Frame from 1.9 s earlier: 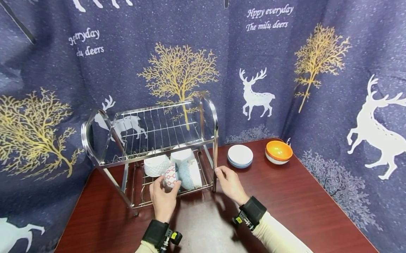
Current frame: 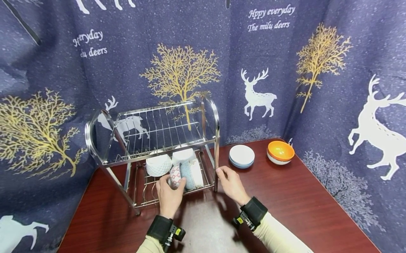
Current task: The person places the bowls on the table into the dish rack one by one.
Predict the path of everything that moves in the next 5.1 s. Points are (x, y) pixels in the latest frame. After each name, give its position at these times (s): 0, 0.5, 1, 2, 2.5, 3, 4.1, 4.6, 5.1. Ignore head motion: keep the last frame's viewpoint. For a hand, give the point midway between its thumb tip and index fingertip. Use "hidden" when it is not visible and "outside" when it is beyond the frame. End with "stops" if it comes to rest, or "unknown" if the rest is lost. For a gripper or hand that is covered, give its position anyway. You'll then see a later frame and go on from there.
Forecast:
left hand: (177, 179) (175, 179) (176, 179) (197, 171) (211, 172) (213, 174) stops
right hand: (215, 171) (215, 171) (216, 171) (218, 171) (219, 169) (219, 169) (224, 166) (243, 150) (251, 155)

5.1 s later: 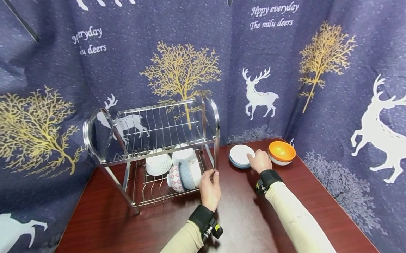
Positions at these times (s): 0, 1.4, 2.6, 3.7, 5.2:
white bowl: (241, 155) (242, 155) (238, 169) (227, 192) (182, 185)
left hand: (216, 172) (216, 173) (214, 174) (215, 193) (171, 190)
right hand: (252, 155) (255, 152) (250, 163) (238, 185) (215, 175)

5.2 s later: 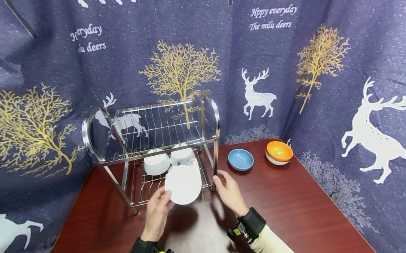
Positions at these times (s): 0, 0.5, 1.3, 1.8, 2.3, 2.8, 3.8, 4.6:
white bowl: (183, 184) (165, 177) (156, 178) (163, 179) (167, 178) (167, 178) (165, 179) (164, 181)
left hand: (170, 190) (153, 186) (155, 185) (164, 186) (165, 184) (164, 184) (163, 182) (186, 177)

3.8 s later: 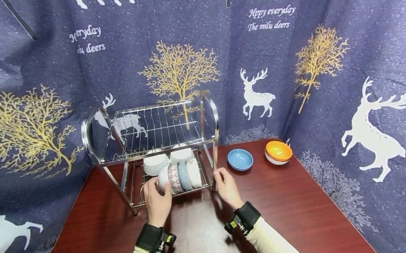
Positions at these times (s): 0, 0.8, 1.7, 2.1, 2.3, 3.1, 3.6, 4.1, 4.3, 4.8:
left hand: (163, 182) (186, 177) (210, 178) (215, 176) stops
right hand: (214, 174) (214, 174) (214, 175) (214, 174) (215, 173) (218, 174) (230, 160) (247, 153) (251, 155) (249, 160)

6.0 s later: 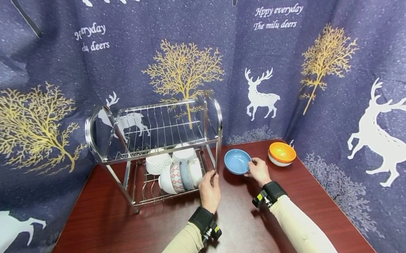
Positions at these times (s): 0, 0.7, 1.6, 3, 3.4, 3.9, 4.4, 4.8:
blue bowl: (237, 162) (238, 167) (237, 180) (224, 188) (209, 186) (185, 182) (166, 176) (152, 174)
left hand: (216, 174) (216, 175) (216, 181) (209, 191) (194, 191) (170, 190) (153, 187) (144, 188)
right hand: (249, 161) (249, 166) (247, 176) (238, 180) (231, 176) (220, 173) (217, 173) (217, 172)

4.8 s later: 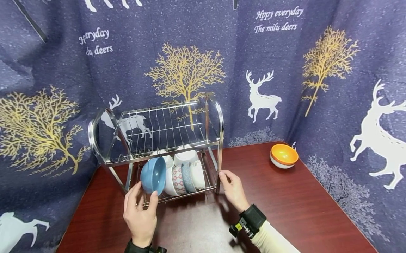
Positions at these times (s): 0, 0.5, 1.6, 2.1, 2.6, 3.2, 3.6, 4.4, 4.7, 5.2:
blue bowl: (154, 176) (149, 177) (163, 180) (164, 180) (164, 180) (160, 182) stops
left hand: (146, 189) (147, 188) (161, 186) (163, 186) (162, 185) (183, 181) (212, 182) (215, 178) (215, 176) (216, 175)

